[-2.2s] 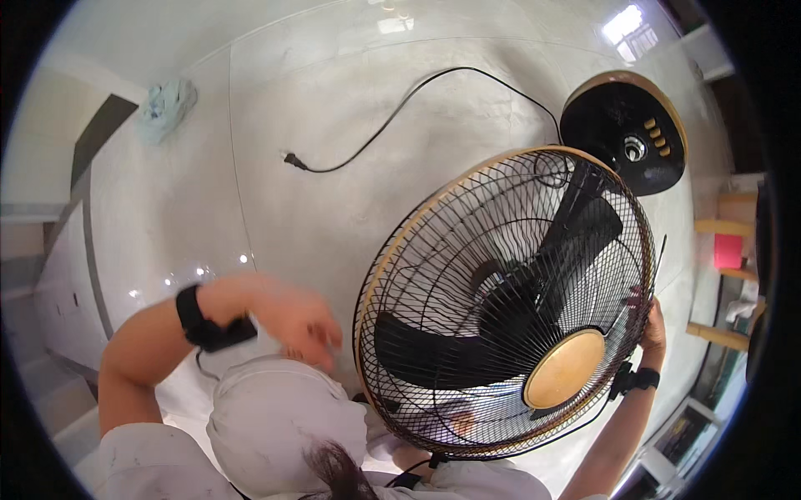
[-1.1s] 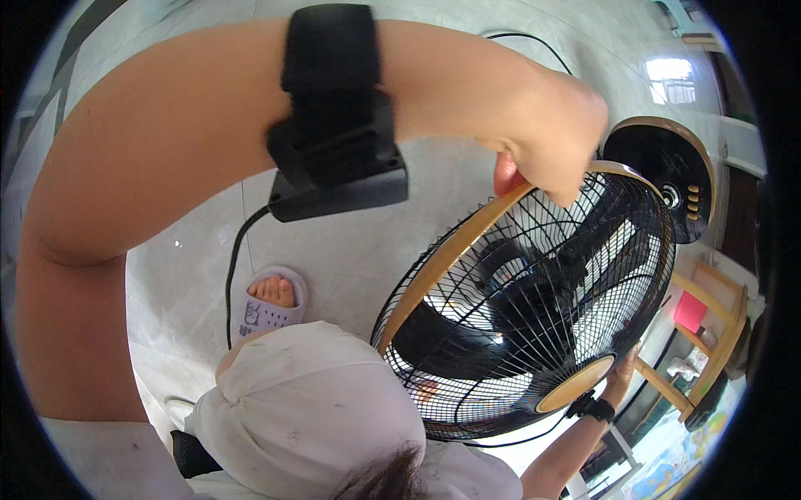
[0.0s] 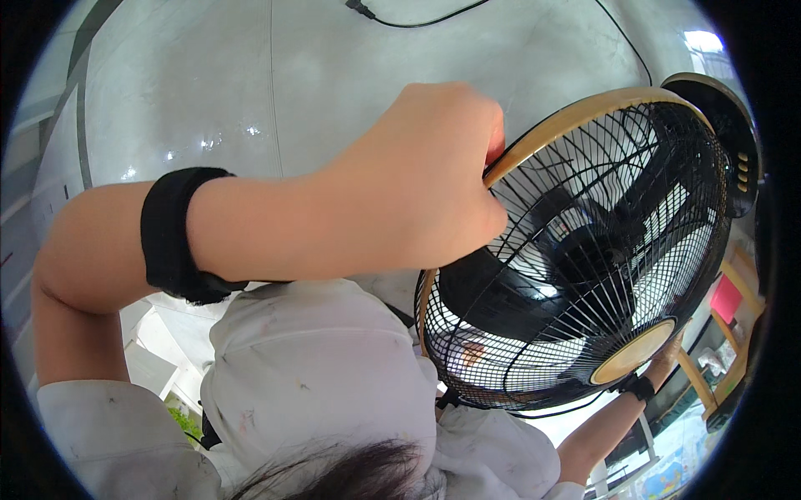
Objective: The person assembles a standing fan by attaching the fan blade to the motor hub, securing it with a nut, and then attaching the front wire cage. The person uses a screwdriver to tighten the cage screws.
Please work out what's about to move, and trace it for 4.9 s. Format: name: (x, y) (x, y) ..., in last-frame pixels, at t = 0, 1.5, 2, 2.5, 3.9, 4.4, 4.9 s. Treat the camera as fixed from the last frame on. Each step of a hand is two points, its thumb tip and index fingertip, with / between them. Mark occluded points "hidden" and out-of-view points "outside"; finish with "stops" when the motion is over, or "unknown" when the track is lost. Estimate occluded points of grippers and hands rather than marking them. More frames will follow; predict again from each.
black wire front fan cage with gold center cap: (595, 281) (590, 285) (613, 280) (591, 280) (635, 295) (641, 297) (652, 308)
long screwdriver: hidden hidden hidden hidden (686, 316) (682, 320) (649, 361)
left hand: (470, 208)/(475, 174) (496, 197)/(508, 157) (523, 156)/(538, 137) (582, 112)/(562, 88) (695, 166)/(653, 92) (701, 196)/(658, 87) (699, 170)/(670, 80)

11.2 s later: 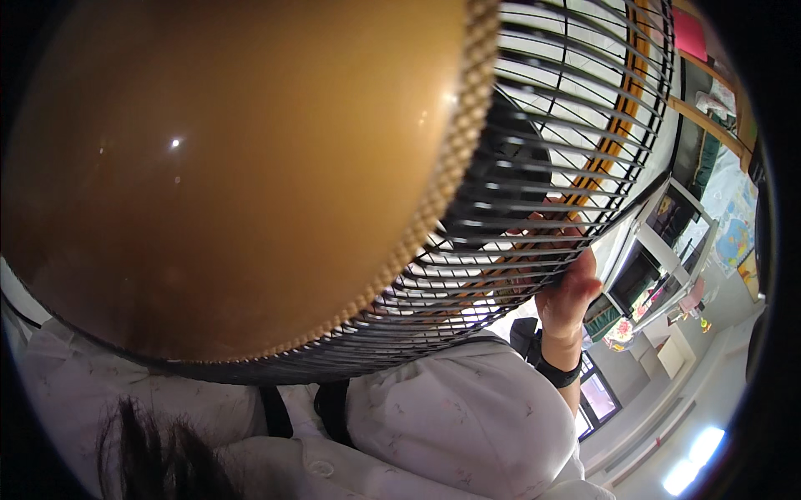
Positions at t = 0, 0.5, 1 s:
black wire front fan cage with gold center cap: (300, 175) (273, 145) (279, 102)
long screwdriver: (607, 225) (591, 189) hidden
right hand: (581, 276)/(543, 199) (574, 231)/(547, 161) (603, 214)/(586, 180)

